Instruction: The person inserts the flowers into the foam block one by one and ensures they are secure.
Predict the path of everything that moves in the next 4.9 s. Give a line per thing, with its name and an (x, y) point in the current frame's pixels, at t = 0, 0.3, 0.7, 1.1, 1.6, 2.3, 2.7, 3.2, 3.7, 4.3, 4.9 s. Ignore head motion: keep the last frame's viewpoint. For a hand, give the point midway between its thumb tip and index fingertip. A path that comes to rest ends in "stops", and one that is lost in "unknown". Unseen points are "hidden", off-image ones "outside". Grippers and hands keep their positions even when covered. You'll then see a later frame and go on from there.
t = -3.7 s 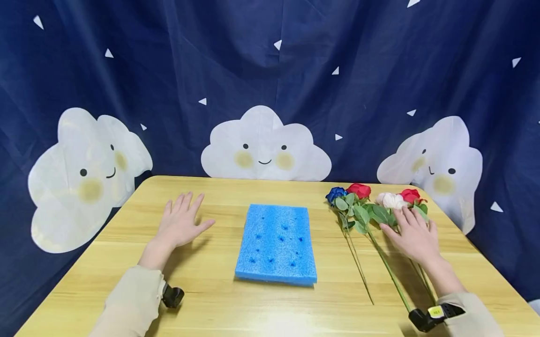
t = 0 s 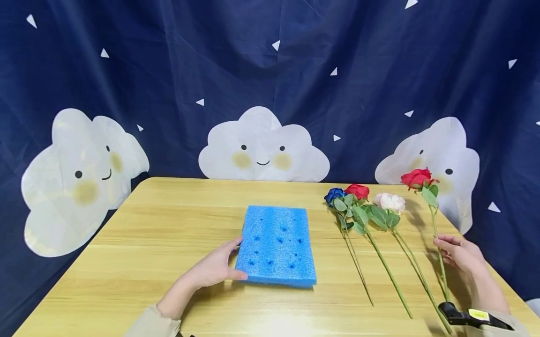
red rose with small leaves: hidden (440, 178) (416, 160) (386, 152) (347, 138) (304, 141) (290, 143) (280, 144) (269, 155) stops

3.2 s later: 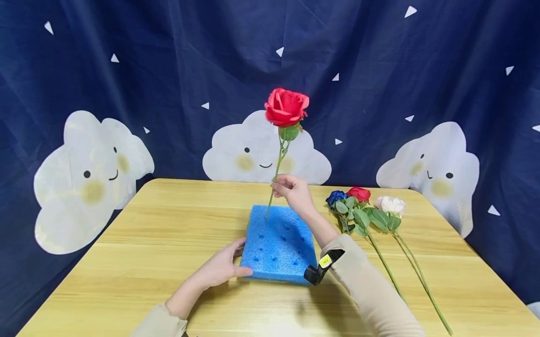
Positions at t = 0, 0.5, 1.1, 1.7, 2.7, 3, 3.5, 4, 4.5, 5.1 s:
red rose with small leaves: (283, 146) (272, 156) stops
pale pink rose: (391, 228) (391, 228) (391, 228) (391, 228) (391, 228) (391, 228) (391, 228) (391, 228) (392, 228) (398, 213)
right hand: (271, 185) (266, 195) (265, 195) (275, 195) (371, 208) (403, 217) (423, 244) (413, 255) (412, 257) unknown

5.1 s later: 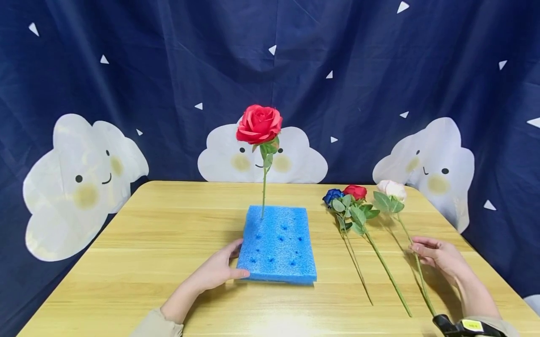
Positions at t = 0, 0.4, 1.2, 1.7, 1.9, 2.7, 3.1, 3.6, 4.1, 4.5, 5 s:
pale pink rose: (394, 212) (399, 201) (394, 181) (372, 167) (363, 165) (338, 146) (322, 142) (315, 143) (317, 147) (315, 147) (312, 151)

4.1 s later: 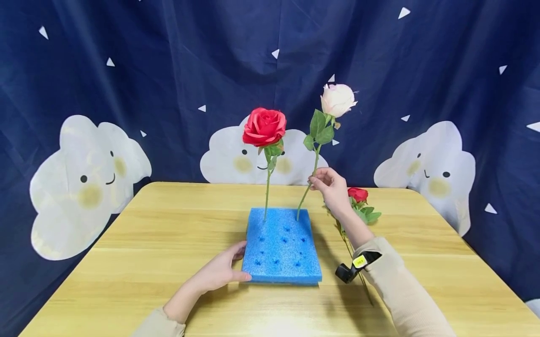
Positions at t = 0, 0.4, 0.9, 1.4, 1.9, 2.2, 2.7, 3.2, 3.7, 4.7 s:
pale pink rose: (319, 148) (317, 149) (314, 152) (309, 154) (310, 157) (311, 159) (312, 161) (316, 164) stops
right hand: (311, 177) (310, 178) (308, 182) (305, 185) (305, 188) (306, 189) (306, 192) (308, 195) (309, 197) (331, 196)

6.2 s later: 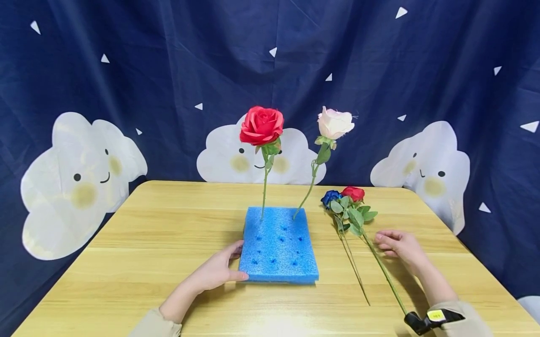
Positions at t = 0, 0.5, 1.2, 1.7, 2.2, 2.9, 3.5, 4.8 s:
red rose with large leaves: (360, 228) (360, 228) (361, 226) (364, 224) (375, 218) (387, 203) (392, 192) (393, 174)
right hand: (376, 236) (371, 243) (369, 246) (370, 245) (374, 240) (383, 228) (382, 220) (377, 207)

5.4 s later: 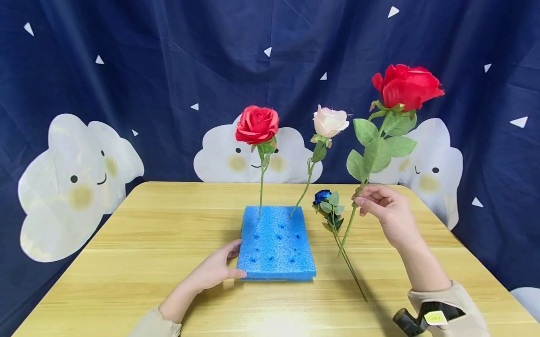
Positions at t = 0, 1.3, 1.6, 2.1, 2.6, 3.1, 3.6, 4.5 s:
red rose with large leaves: (374, 157) (303, 156) (294, 162) (285, 164) (276, 163) (275, 162) (274, 166) (262, 176)
right hand: (357, 200) (290, 202) (281, 202) (269, 202) (264, 203) (264, 201) (262, 204) (256, 220)

